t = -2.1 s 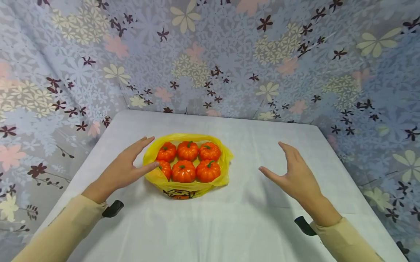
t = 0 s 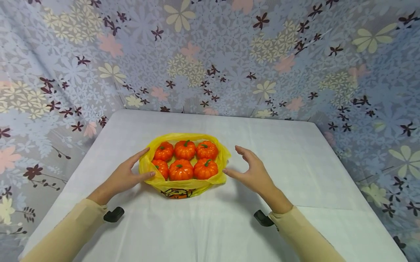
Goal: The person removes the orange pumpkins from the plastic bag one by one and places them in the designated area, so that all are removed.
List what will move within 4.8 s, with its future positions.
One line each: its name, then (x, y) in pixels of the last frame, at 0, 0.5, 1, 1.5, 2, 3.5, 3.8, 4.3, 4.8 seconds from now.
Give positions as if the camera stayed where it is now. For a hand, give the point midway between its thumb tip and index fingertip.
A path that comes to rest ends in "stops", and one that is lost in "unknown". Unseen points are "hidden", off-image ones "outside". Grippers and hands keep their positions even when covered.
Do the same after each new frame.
small orange pumpkin: (205, 169) (205, 169) (205, 169) (205, 169) (206, 168) (209, 159) (217, 156) (235, 154) (255, 155)
right hand: (234, 157) (226, 159) (221, 162) (214, 163) (212, 165) (215, 158) (223, 154) (239, 153) (260, 154)

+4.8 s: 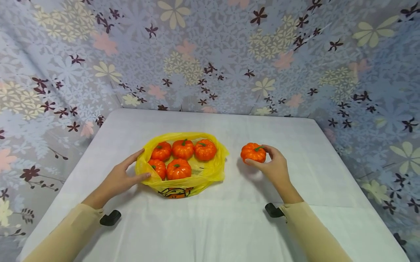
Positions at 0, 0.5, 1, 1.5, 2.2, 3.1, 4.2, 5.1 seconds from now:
small orange pumpkin: (253, 154) (269, 154) (288, 155) (304, 156) (310, 158) stops
right hand: (259, 153) (275, 151) (295, 153) (310, 154) (317, 155) (321, 150) (285, 134) (245, 141)

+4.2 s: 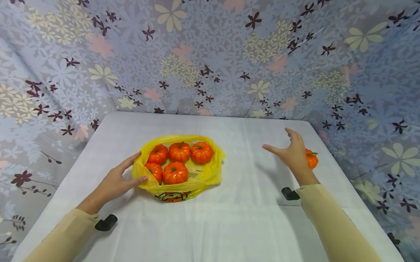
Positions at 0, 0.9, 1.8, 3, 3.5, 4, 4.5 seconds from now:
small orange pumpkin: (201, 153) (201, 153) (201, 153) (202, 152) (202, 149) (209, 143) (227, 142)
right hand: (280, 136) (242, 144) (213, 147) (208, 152) (208, 148) (214, 143) (232, 141)

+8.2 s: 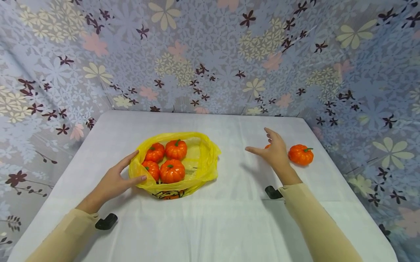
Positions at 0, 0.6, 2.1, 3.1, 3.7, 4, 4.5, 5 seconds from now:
small orange pumpkin: (172, 171) (172, 171) (172, 171) (172, 171) (172, 172) (172, 173) (172, 172) (177, 163)
right hand: (260, 137) (243, 138) (198, 154) (179, 165) (177, 169) (176, 171) (176, 169) (182, 160)

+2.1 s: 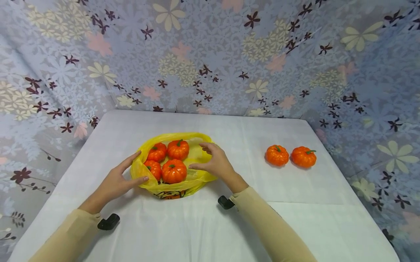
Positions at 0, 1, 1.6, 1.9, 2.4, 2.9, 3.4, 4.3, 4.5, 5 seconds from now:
small orange pumpkin: (174, 171) (174, 171) (174, 172) (174, 173) (174, 172) (179, 163) (186, 155) (214, 147) (220, 148) (234, 150)
right hand: (200, 155) (181, 165) (178, 169) (178, 171) (178, 169) (184, 160) (189, 153) (218, 144) (225, 144) (239, 146)

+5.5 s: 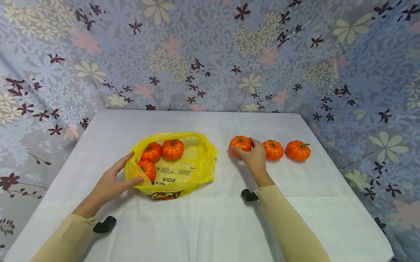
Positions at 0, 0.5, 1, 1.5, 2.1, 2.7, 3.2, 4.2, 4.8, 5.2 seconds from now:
small orange pumpkin: (173, 150) (173, 150) (173, 150) (173, 150) (173, 150) (173, 150) (173, 150) (170, 143) (169, 144) (171, 141)
right hand: (246, 142) (248, 144) (247, 137) (231, 132) (215, 135) (198, 143) (189, 145) (178, 143) (176, 145) (179, 143)

